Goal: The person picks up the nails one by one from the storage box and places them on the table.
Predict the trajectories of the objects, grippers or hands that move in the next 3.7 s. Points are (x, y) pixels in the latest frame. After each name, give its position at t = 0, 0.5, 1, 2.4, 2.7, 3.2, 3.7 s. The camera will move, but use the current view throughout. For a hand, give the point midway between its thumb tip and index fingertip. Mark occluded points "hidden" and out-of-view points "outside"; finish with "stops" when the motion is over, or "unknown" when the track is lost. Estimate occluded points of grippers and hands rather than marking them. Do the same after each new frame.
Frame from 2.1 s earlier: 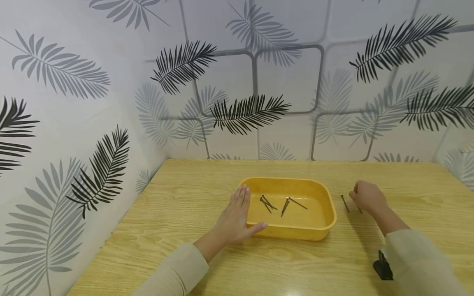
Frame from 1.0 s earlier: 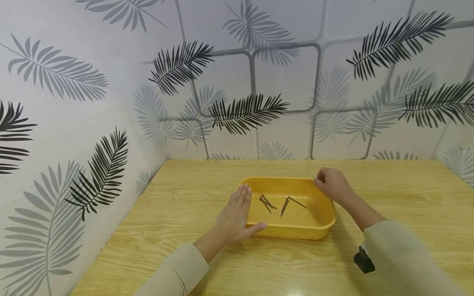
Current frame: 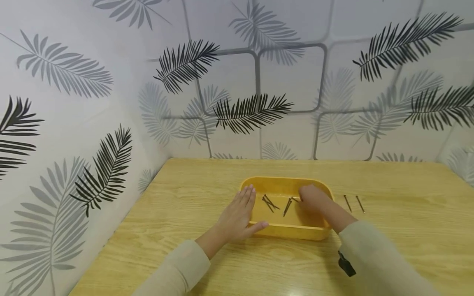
dark metal nail: (296, 201) (298, 201) (299, 201) (315, 181) (325, 180) (340, 184) (356, 188)
right hand: (299, 198) (297, 199) (298, 199) (314, 185) (321, 184) (336, 187) (350, 191)

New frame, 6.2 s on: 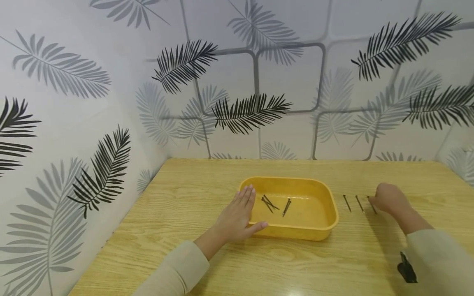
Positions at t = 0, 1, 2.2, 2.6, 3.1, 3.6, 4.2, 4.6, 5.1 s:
right hand: (365, 197) (344, 183) (303, 187) (293, 193) (287, 201) (286, 204) (288, 204) (288, 203) (292, 200)

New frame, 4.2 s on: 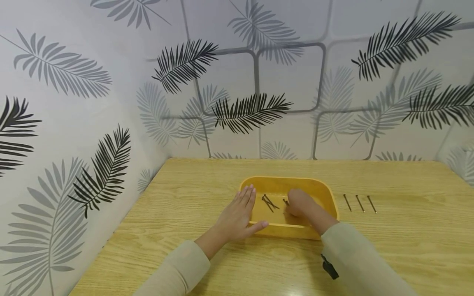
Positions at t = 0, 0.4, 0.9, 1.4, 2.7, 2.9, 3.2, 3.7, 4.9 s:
dark metal nail: (287, 203) (287, 203) (290, 199) (294, 195) (313, 180) (316, 179) (324, 178) (339, 181) (374, 192)
right hand: (288, 203) (288, 203) (292, 200) (296, 195) (314, 184) (316, 183) (324, 183) (337, 186) (370, 196)

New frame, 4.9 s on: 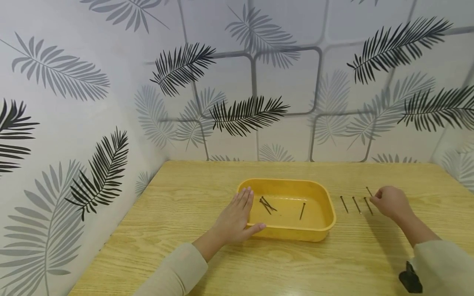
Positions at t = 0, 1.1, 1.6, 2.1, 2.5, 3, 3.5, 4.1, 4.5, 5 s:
dark metal nail: (370, 193) (380, 205) stops
right hand: (366, 198) (376, 207) unknown

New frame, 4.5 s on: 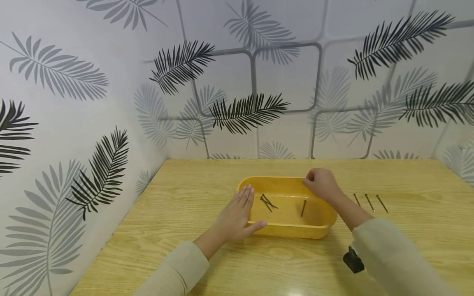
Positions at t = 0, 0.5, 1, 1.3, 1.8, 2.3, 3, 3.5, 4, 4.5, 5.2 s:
dark metal nail: (269, 203) (269, 203) (269, 203) (266, 201) (267, 202) (270, 200) (276, 192) (281, 184) (288, 180) (299, 174) (316, 173)
right hand: (301, 180) (282, 189) (271, 199) (271, 201) (272, 200) (276, 199) (282, 194) (286, 188) (293, 184) (303, 181) (318, 180)

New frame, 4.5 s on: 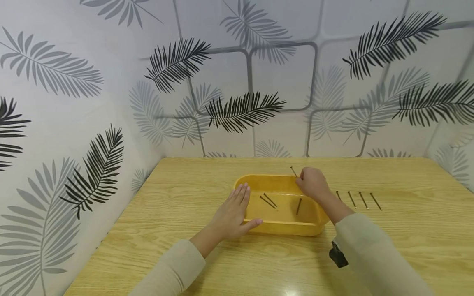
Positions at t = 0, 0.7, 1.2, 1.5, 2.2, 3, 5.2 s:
dark metal nail: (295, 173) (311, 172) (326, 174) (334, 174) (348, 177) (366, 178) hidden
right hand: (298, 179) (313, 178) (327, 181) (334, 181) (346, 184) (362, 186) unknown

